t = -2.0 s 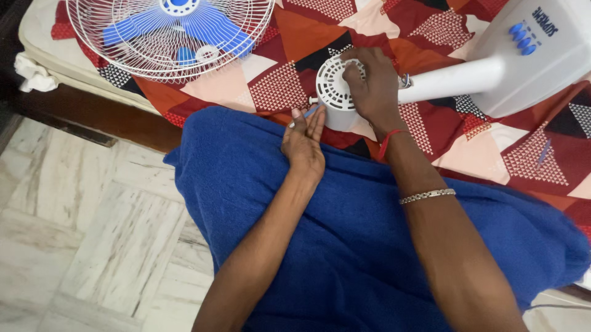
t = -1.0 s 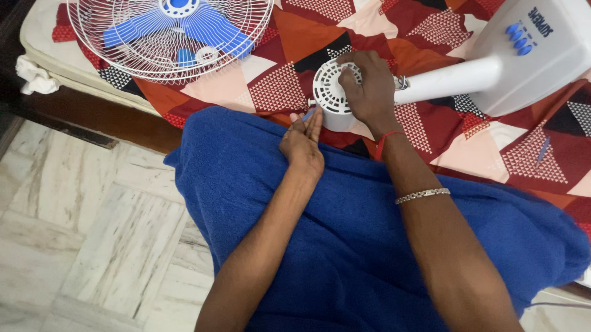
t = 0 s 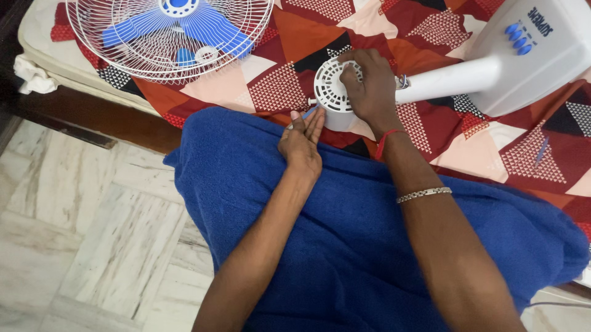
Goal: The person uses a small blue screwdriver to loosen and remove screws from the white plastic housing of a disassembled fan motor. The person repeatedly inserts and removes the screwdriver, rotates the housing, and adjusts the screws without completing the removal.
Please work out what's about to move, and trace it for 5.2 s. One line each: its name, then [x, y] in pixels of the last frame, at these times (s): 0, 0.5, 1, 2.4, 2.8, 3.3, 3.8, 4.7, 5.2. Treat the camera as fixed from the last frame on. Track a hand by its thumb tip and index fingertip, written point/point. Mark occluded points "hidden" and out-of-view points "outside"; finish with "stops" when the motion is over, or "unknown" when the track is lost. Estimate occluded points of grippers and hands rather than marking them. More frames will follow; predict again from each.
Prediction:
small blue screwdriver: [307, 113] [303, 115] [303, 114] [308, 114] [311, 109] [303, 101] [302, 98] [298, 94] [312, 76]
left hand: [294, 114]/[305, 116] [291, 112]/[299, 115] [290, 111]/[300, 113] [305, 98]/[306, 95] [310, 98]/[310, 97] [300, 89]/[301, 99] [304, 85]/[303, 92] [288, 83]/[292, 86] [286, 74]/[314, 56]
right hand: [348, 70]/[342, 61] [347, 71]/[343, 63] [346, 69]/[343, 61] [343, 76]/[340, 65] [344, 78]/[340, 66] [343, 81]/[340, 69] [343, 81]/[340, 70] [343, 81]/[341, 69] [337, 80]/[336, 69]

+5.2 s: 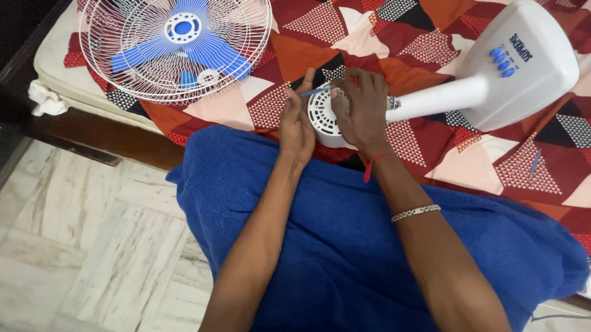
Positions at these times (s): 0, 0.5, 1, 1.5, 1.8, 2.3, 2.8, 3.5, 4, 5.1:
small blue screwdriver: [311, 92] [313, 94] [323, 101] [409, 70] [427, 101] [416, 118] [399, 131] [386, 144] [390, 147] [390, 133]
white fan motor housing with stand: [332, 113] [333, 110] [339, 112] [347, 114] stops
left hand: [286, 91]/[313, 73] [284, 92]/[308, 73] [305, 96]/[322, 78] [354, 150]/[341, 88] [362, 157]/[341, 93] [359, 140]/[328, 87] [358, 137]/[331, 88] [366, 137]/[325, 88] stops
right hand: [334, 95]/[333, 85] [320, 108]/[317, 96] [332, 102]/[336, 98] [405, 89]/[402, 88] [431, 112]/[425, 99] [404, 117]/[403, 106] [389, 128]/[398, 125] [387, 139]/[385, 136] [379, 136]/[381, 130] [392, 128]/[397, 126]

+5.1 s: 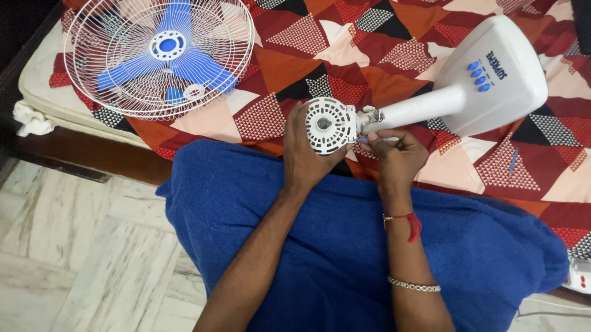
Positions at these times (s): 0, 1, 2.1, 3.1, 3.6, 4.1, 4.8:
small blue screwdriver: [372, 139] [371, 136] [370, 130] stops
left hand: [348, 146]/[307, 103] [317, 148]/[324, 153] [333, 138]/[343, 136] [332, 139]/[343, 137] [328, 137]/[342, 136] [336, 130]/[339, 144] [340, 129]/[343, 137]
right hand: [374, 134]/[378, 132] [377, 130]/[376, 127] [369, 125]/[372, 116] [377, 125]/[373, 123] [374, 123]/[373, 125] [370, 120]/[366, 123] [374, 119]/[368, 122]

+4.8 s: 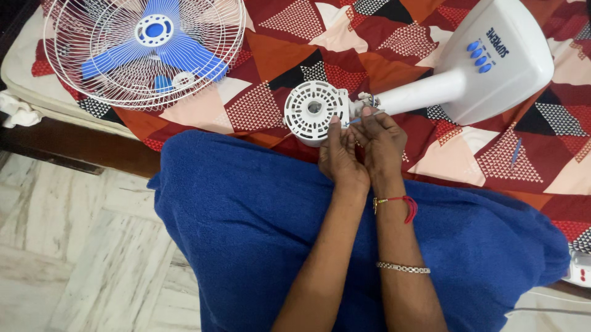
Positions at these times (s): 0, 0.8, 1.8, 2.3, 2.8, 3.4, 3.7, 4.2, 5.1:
small blue screwdriver: [360, 119] [361, 122] [370, 117] [366, 114] [359, 118] [319, 171] [319, 171] [321, 161] [317, 88]
white fan motor housing with stand: [316, 112] [317, 111] [318, 113] [319, 114] [320, 116] [324, 120] [318, 119] [318, 118] [323, 122]
left hand: [333, 120]/[336, 128] [330, 127]/[333, 130] [339, 119]/[334, 119] [347, 117]/[346, 109] [354, 129]/[359, 111] [331, 85]/[329, 82] [311, 141]/[299, 143] [331, 169]/[312, 166] [323, 94]/[317, 82]
right hand: [369, 109]/[363, 112] [369, 111]/[365, 113] [380, 111]/[375, 120] [359, 113]/[355, 122] [367, 116]/[364, 102] [343, 124]/[352, 104] stops

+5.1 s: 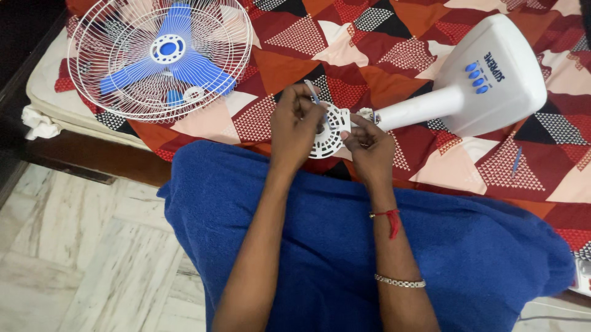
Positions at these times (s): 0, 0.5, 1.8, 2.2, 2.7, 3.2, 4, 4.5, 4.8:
small blue screwdriver: [316, 100] [337, 115] [323, 111] [329, 112] [336, 113] [331, 114] [323, 115] [328, 115] [328, 113]
left hand: [322, 105]/[317, 94] [332, 112]/[328, 113] [314, 110]/[318, 102] [323, 111]/[325, 102] [331, 113]/[331, 103] [341, 120]/[341, 106] [313, 110]/[314, 102] stops

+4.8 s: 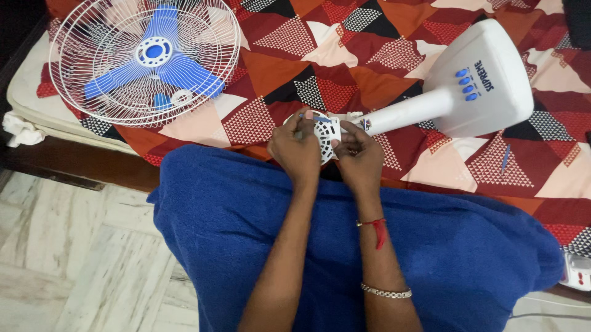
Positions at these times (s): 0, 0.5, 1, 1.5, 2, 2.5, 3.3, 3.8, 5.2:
small blue screwdriver: [319, 118] [319, 121] [316, 121] [317, 123] [315, 124] [317, 117] [326, 119] [345, 113] [303, 90]
left hand: [309, 114]/[307, 110] [308, 119]/[304, 113] [306, 119]/[306, 117] [305, 120]/[303, 117] [306, 122]/[304, 120] [308, 121]/[303, 117] [307, 122]/[303, 116] [280, 136]/[259, 124] [285, 126]/[286, 123]
right hand: [334, 144]/[341, 125] [338, 126]/[338, 119] [337, 123]/[337, 120] [336, 122]/[333, 120] [336, 130]/[333, 119] [339, 127]/[346, 105] [321, 132]/[349, 98] [345, 121]/[343, 125] [295, 100]/[301, 84]

